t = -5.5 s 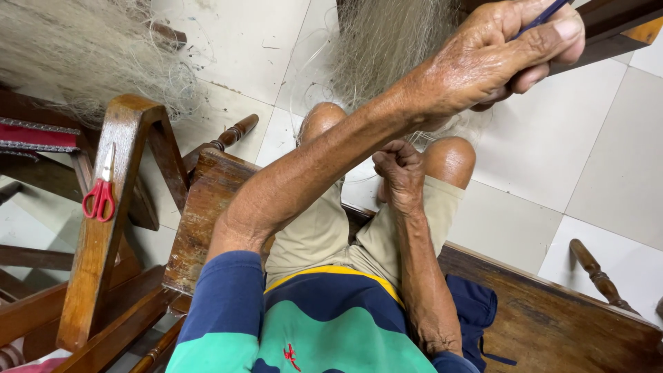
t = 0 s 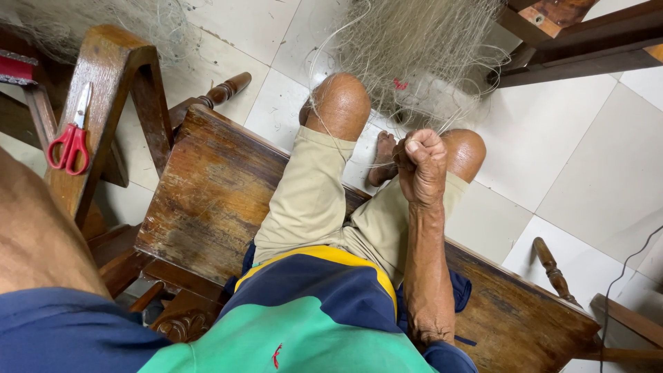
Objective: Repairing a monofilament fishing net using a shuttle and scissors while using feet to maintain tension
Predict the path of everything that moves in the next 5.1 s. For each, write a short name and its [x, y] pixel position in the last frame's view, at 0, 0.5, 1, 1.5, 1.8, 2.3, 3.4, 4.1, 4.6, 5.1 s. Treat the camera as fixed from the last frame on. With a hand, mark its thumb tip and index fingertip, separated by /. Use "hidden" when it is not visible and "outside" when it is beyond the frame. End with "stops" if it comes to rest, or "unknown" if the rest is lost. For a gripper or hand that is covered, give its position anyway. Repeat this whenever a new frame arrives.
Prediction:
blue netting shuttle: hidden hidden hidden [388, 129] [402, 142] [408, 155] [382, 232] [366, 256] [471, 275] [622, 304]
right hand: [407, 144]/[412, 145] [407, 145]/[411, 147] [415, 146]/[421, 151] [416, 147]/[417, 151] [419, 149]/[420, 152] [414, 144]/[415, 148] [410, 147]/[411, 149] [411, 138]/[413, 141] [411, 129]/[415, 135] [414, 134]/[417, 139]

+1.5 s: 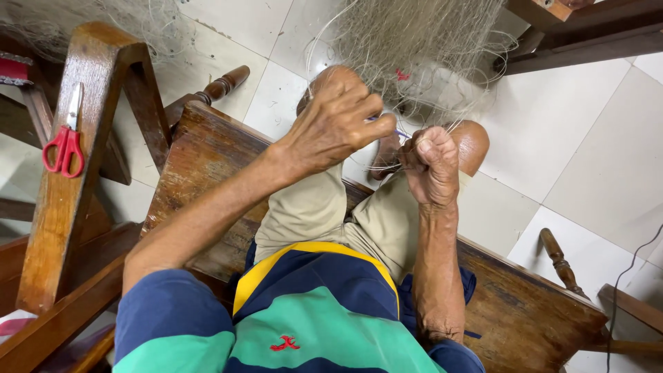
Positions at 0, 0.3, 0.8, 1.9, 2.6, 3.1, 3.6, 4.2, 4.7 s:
blue netting shuttle: [390, 126] [404, 139] [410, 153] [383, 237] [369, 255] [476, 276] [633, 305] [529, 187] [444, 91]
monofilament fishing net: [416, 52] [423, 52] [426, 47] [421, 42] [418, 43] [423, 40] [425, 44] [417, 36] [445, 44]
left hand: [386, 121]/[385, 120] [403, 134]/[396, 130] [404, 152]/[401, 143] [385, 240]/[406, 226] [364, 259]/[371, 265] unknown
right hand: [419, 144]/[420, 148] [422, 145]/[423, 148] [416, 140]/[418, 144] [412, 143]/[413, 145] [413, 134]/[416, 137] [414, 124]/[417, 130] [416, 130]/[420, 134] [412, 136]/[418, 145] [416, 144]/[418, 147]

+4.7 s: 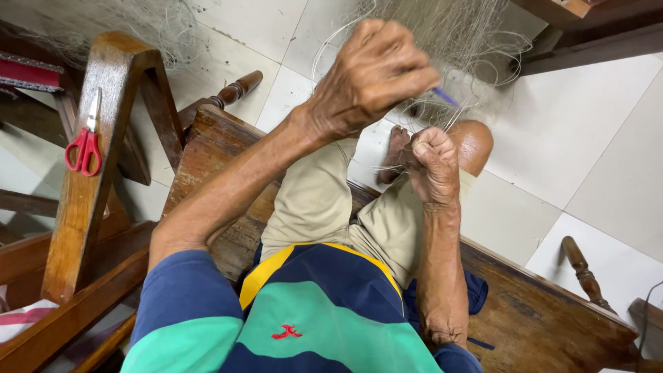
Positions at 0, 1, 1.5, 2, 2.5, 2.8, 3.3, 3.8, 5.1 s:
blue netting shuttle: [439, 93] [384, 98] [396, 129] [437, 154] [418, 225] [374, 224] [303, 223] [236, 200] [277, 274]
monofilament fishing net: [445, 47] [429, 56] [429, 59] [428, 50] [426, 56] [424, 57] stops
left hand: [433, 77]/[437, 73] [392, 88]/[387, 92] [396, 112]/[392, 113] [424, 161]/[442, 148] [428, 232]/[431, 228] [393, 262]/[408, 262] [293, 212]/[310, 212] [215, 199]/[230, 190] [285, 277]/[283, 282]
right hand: [418, 148]/[421, 151] [419, 149]/[426, 152] [420, 148]/[426, 153] [416, 145]/[416, 143] [414, 140]/[416, 142] [414, 139]/[417, 141] [413, 139]/[417, 143] [408, 138]/[411, 144] [416, 133]/[422, 141]

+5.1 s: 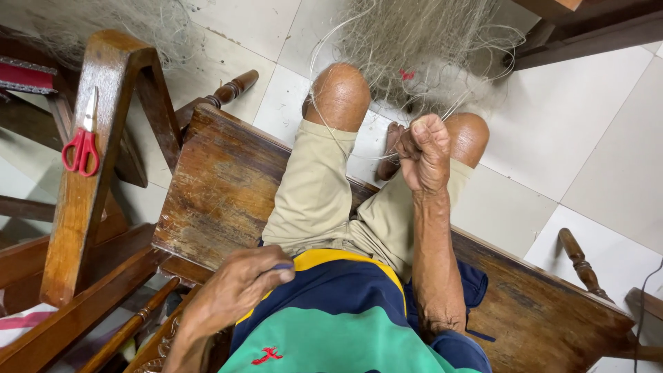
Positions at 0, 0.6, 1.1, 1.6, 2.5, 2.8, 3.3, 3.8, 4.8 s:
blue netting shuttle: [282, 267] [203, 247] outside [79, 341] [53, 300] [65, 269] [83, 274] [120, 271] [103, 248]
left hand: [290, 270]/[287, 276] [225, 264]/[249, 265] outside [31, 364]/[121, 362] outside/[19, 288] outside/[17, 248] outside/[31, 254] [0, 275]/[27, 279] [23, 244]/[64, 238]
right hand: [415, 126]/[422, 133] [414, 124]/[419, 131] [414, 126]/[419, 133] [418, 130]/[420, 136] [421, 136]/[423, 141] [421, 134]/[424, 139] [422, 134]/[420, 138] [427, 135]/[428, 144] [451, 141]/[433, 130]

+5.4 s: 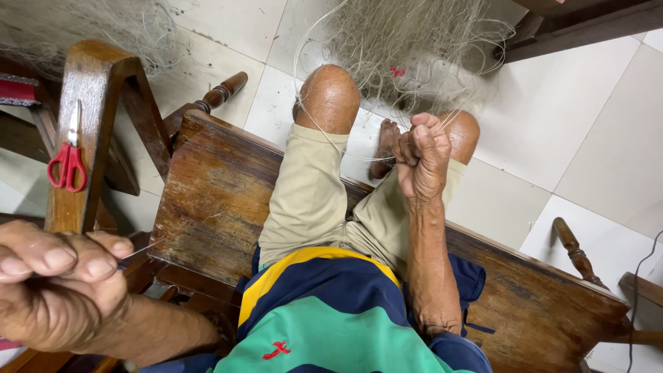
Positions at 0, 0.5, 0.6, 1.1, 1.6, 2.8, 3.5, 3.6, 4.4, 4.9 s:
blue netting shuttle: [70, 258] [59, 257] [55, 245] [59, 212] [59, 195] [286, 64] [279, 74] [267, 77] [268, 96] [283, 88]
monofilament fishing net: [408, 50] [407, 48] [409, 48] [405, 46] [399, 41] [413, 33] [422, 28] [430, 25] [429, 37] [415, 46]
left hand: outside/[27, 269] outside/[23, 239] outside/[23, 224] outside/[17, 188] outside/[18, 173] [310, 61]/[301, 73] [290, 65]/[296, 69] [281, 72]/[286, 75] [280, 91]/[282, 94] [294, 81]/[295, 85]
right hand: [419, 128]/[417, 122] [429, 130]/[420, 125] [434, 129]/[420, 123] [413, 134]/[417, 125] [414, 129]/[415, 125] [457, 135]/[447, 126] [474, 136]/[468, 127] [478, 134]/[472, 125] [503, 147]/[500, 131] [476, 148]/[472, 129]

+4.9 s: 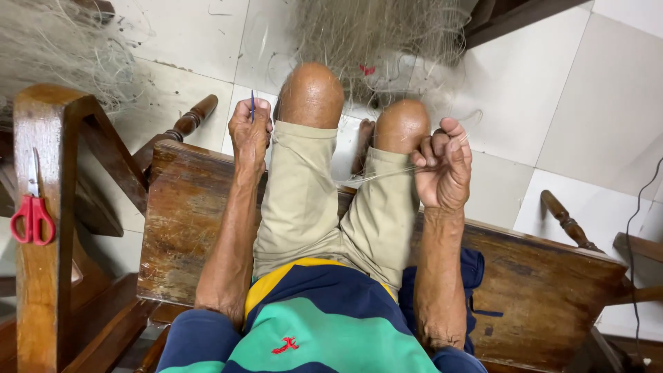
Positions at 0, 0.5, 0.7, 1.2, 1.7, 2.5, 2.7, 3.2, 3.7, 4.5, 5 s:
blue netting shuttle: [253, 107] [244, 98] [239, 97] [221, 94] [236, 103] [393, 136] [392, 135] [372, 131] [365, 140] [375, 147] [378, 149]
monofilament fishing net: [377, 47] [370, 36] [370, 33] [370, 27] [374, 30] [385, 40] [387, 41] stops
left hand: [263, 98]/[265, 102] [260, 90]/[257, 91] [258, 91]/[250, 89] [248, 88]/[233, 83] [247, 95]/[246, 86] [400, 141]/[400, 120] [404, 140]/[399, 123] [384, 128]/[388, 120] [375, 135]/[380, 128] [388, 144]/[393, 135] [390, 146]/[396, 137]
right hand: [453, 138]/[446, 120] [437, 122]/[438, 123] [439, 122]/[438, 127] [446, 122]/[441, 123] [449, 122]/[444, 122] [448, 128]/[444, 128] [449, 128]/[443, 130] [447, 129]/[443, 128] [448, 132]/[444, 131] [444, 131]/[445, 127] [435, 134]/[442, 117]

